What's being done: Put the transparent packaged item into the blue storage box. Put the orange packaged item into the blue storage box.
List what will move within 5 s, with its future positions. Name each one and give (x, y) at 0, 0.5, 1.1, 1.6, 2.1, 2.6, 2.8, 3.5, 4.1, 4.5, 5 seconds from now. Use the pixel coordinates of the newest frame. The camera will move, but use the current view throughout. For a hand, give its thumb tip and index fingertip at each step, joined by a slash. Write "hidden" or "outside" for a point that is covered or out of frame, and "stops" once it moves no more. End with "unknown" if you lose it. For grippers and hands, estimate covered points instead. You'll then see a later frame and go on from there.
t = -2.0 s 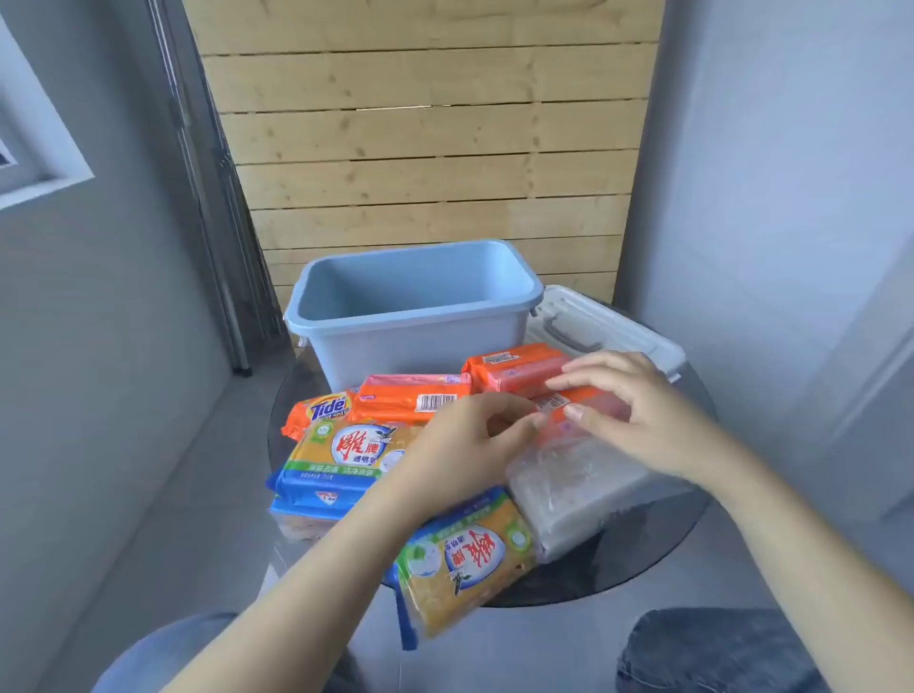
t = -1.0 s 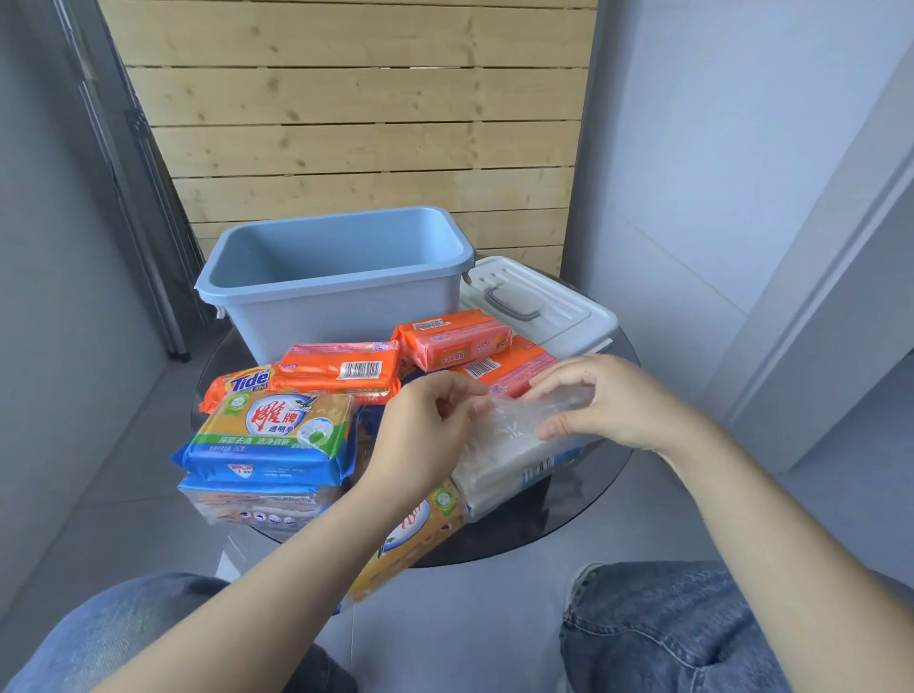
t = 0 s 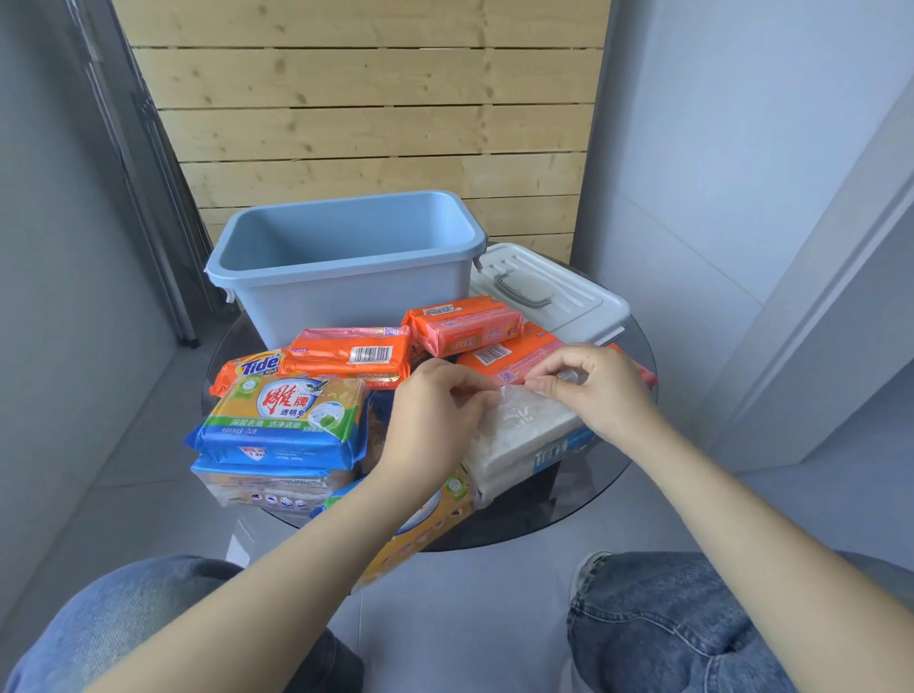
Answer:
white soap pack in transparent wrap: (526, 436) (532, 434) (544, 417) (441, 209) (339, 200) (331, 263) (330, 270) (332, 271) (321, 244) stops
left hand: (493, 390)/(499, 388) (525, 457)/(494, 385) (533, 431)/(508, 360) (423, 180)/(426, 164) (325, 197)/(334, 170) (313, 274)/(326, 242) (304, 287)/(319, 253) (293, 288)/(298, 263) (322, 229)/(317, 224) (395, 268)/(396, 273) (406, 329)/(409, 306)
right hand: (521, 381)/(526, 382) (552, 444)/(519, 385) (564, 410)/(538, 358) (471, 196)/(458, 162) (349, 197)/(351, 175) (343, 271)/(344, 246) (353, 271)/(351, 252) (358, 275)/(352, 257) (369, 235)/(362, 221) (430, 258)/(416, 251) (428, 329)/(417, 320)

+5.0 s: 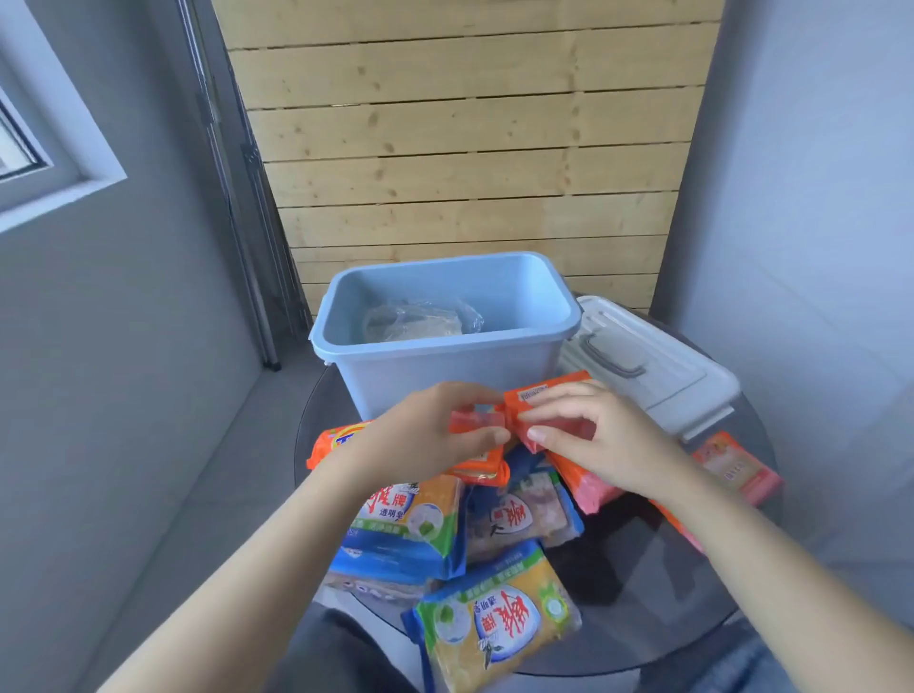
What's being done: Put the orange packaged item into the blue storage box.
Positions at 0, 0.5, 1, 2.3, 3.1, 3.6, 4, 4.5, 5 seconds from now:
orange and pink wrapped soap bar: (476, 436) (439, 447) (433, 441) (568, 382) (496, 250) (491, 285) (486, 298) (496, 321) (499, 335)
orange and pink wrapped soap bar: (550, 403) (550, 403) (550, 403) (576, 420) (505, 286) (496, 322) (498, 335) (510, 345) hidden
left hand: (506, 433)/(506, 399) (438, 579)/(463, 471) (415, 432)/(420, 415) (531, 377)/(524, 364) (454, 265)/(444, 249) (466, 313)/(469, 297) (477, 329)/(468, 315) (475, 347)/(481, 311) (482, 346)/(491, 321)
right hand: (527, 431)/(514, 417) (480, 485)/(470, 434) (462, 461)/(463, 405) (616, 361)/(606, 348) (523, 227)/(532, 210) (514, 270)/(515, 249) (504, 292)/(503, 283) (512, 314)/(524, 306) (528, 333)/(522, 307)

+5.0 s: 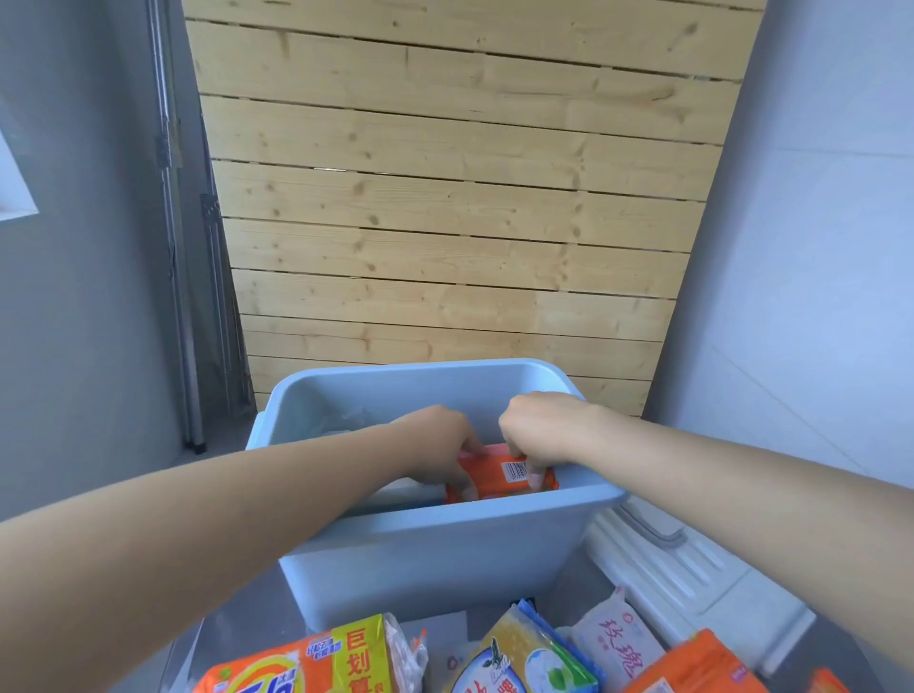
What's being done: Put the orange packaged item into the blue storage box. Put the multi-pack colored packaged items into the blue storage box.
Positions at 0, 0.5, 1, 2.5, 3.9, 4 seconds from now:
left hand: (477, 488)/(488, 447) (481, 483)/(473, 461) (516, 465)/(511, 466) outside outside outside
right hand: (539, 475)/(539, 446) (518, 479)/(530, 454) (508, 456)/(505, 433) outside (546, 631)/(533, 626) (554, 631)/(537, 620)

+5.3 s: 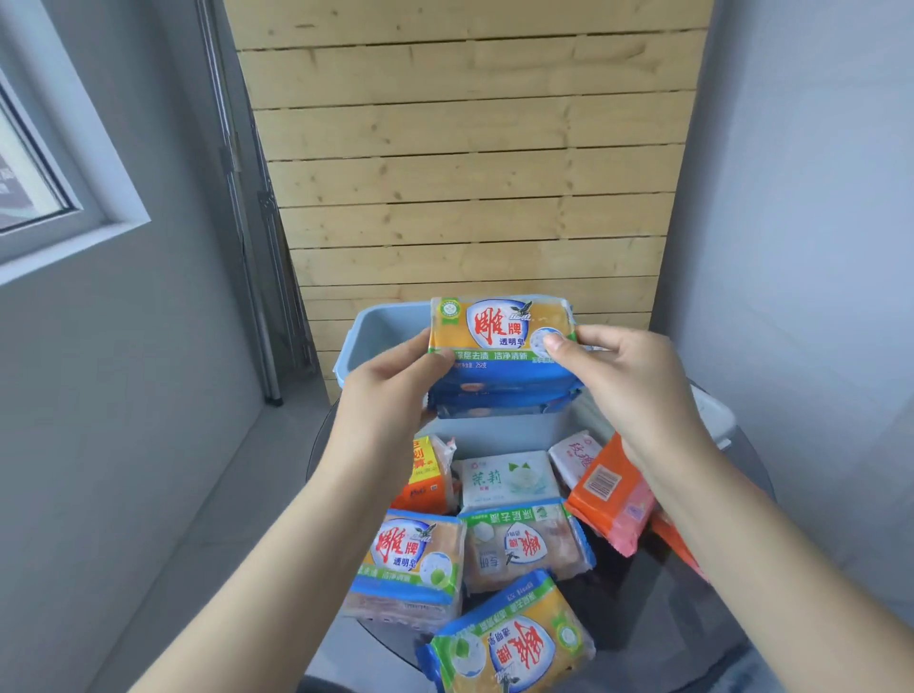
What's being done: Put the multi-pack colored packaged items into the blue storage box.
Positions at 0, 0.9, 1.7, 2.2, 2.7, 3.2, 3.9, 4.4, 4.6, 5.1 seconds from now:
yellow soap bar in blue and green wrapper: (503, 340) (502, 351) (522, 373) (526, 376) (530, 374) (527, 378) (524, 378) (520, 341) (522, 346) (519, 357)
yellow soap bar in blue and green wrapper: (503, 400) (501, 366) hidden hidden hidden hidden hidden (524, 394) stops
left hand: (447, 353)/(465, 331) (468, 359)/(473, 360) (493, 373)/(486, 384) (499, 371)/(489, 393) (502, 366)/(499, 382) (506, 372)/(494, 397) (502, 378)/(498, 397) (498, 320)/(492, 335) (498, 330)/(493, 336) (503, 350)/(485, 338)
right hand: (543, 331)/(542, 344) (525, 348)/(530, 344) (519, 366)/(528, 368) (521, 364)/(521, 372) (520, 368)/(514, 369) (510, 374)/(514, 384) (508, 382)/(517, 385) (505, 332)/(505, 338) (509, 335)/(509, 331) (520, 363)/(500, 337)

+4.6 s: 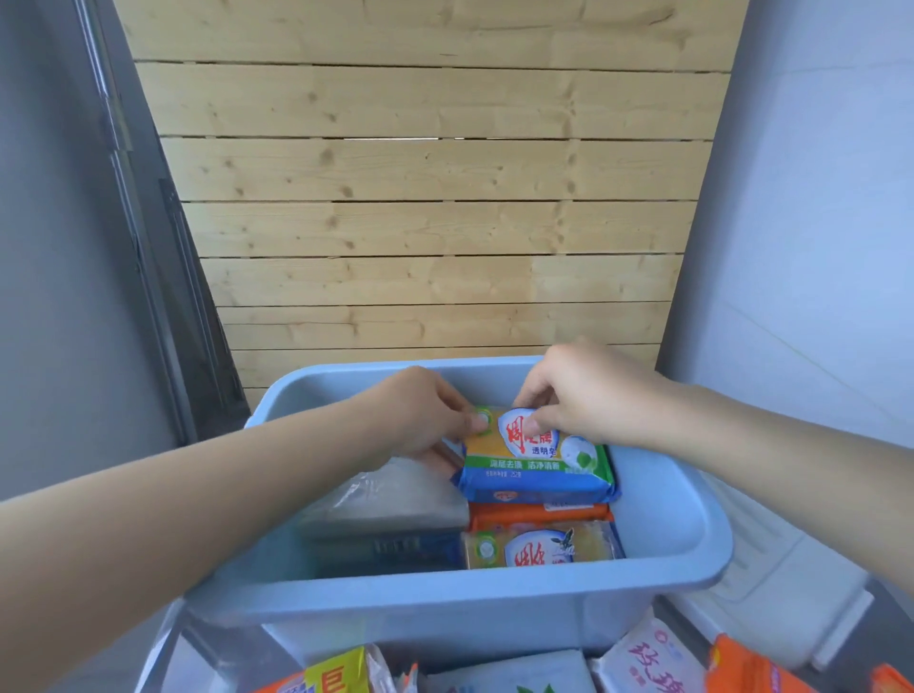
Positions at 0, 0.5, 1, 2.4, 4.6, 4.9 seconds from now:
yellow soap bar in blue and green wrapper: (540, 547) (540, 547) (542, 538) (542, 537) (547, 530) hidden
left hand: (492, 419)/(484, 426) (500, 452)/(470, 425) (476, 518)/(465, 543) (515, 550)/(502, 543) (522, 451)/(499, 520) (518, 389)/(542, 465)
right hand: (511, 428)/(510, 416) (530, 478)/(495, 423) (541, 494)/(505, 506) (555, 545)/(529, 532) (540, 505)/(530, 537) (550, 455)/(522, 467)

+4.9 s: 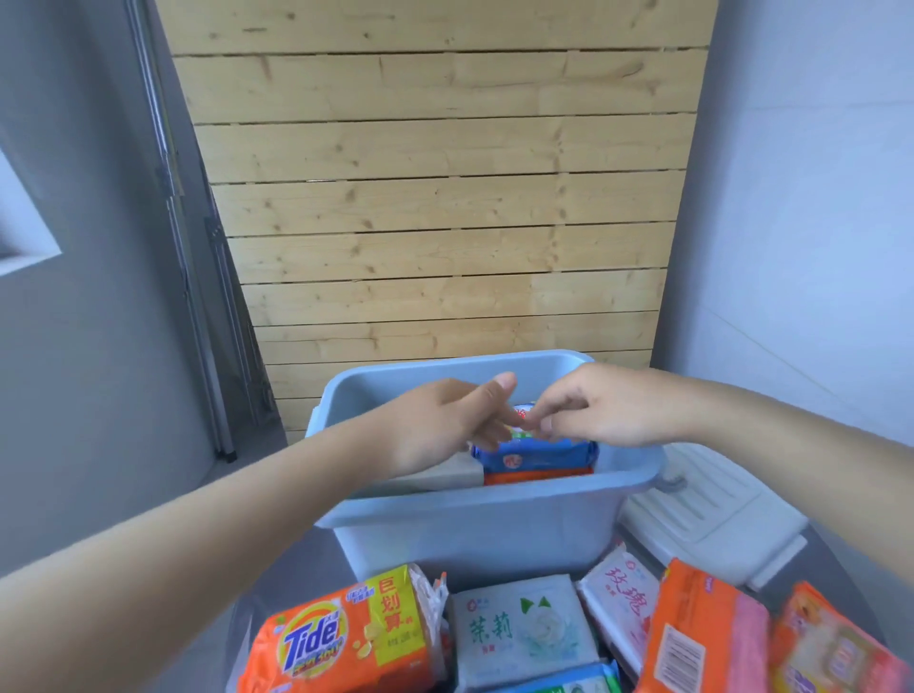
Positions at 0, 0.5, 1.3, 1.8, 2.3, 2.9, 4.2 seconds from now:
pale orange soap multipack with blue trim: hidden outside outside outside (391, 446) (410, 469) (418, 487)
left hand: (511, 373)/(531, 428) (479, 635)/(514, 638) outside outside/(283, 620) (356, 406)/(313, 345) (387, 455)/(361, 455) (393, 506)/(381, 482)
right hand: (537, 422)/(517, 434) (542, 673)/(518, 642) outside outside/(454, 617) (461, 415)/(479, 342) (451, 462)/(457, 430) (452, 475)/(455, 475)

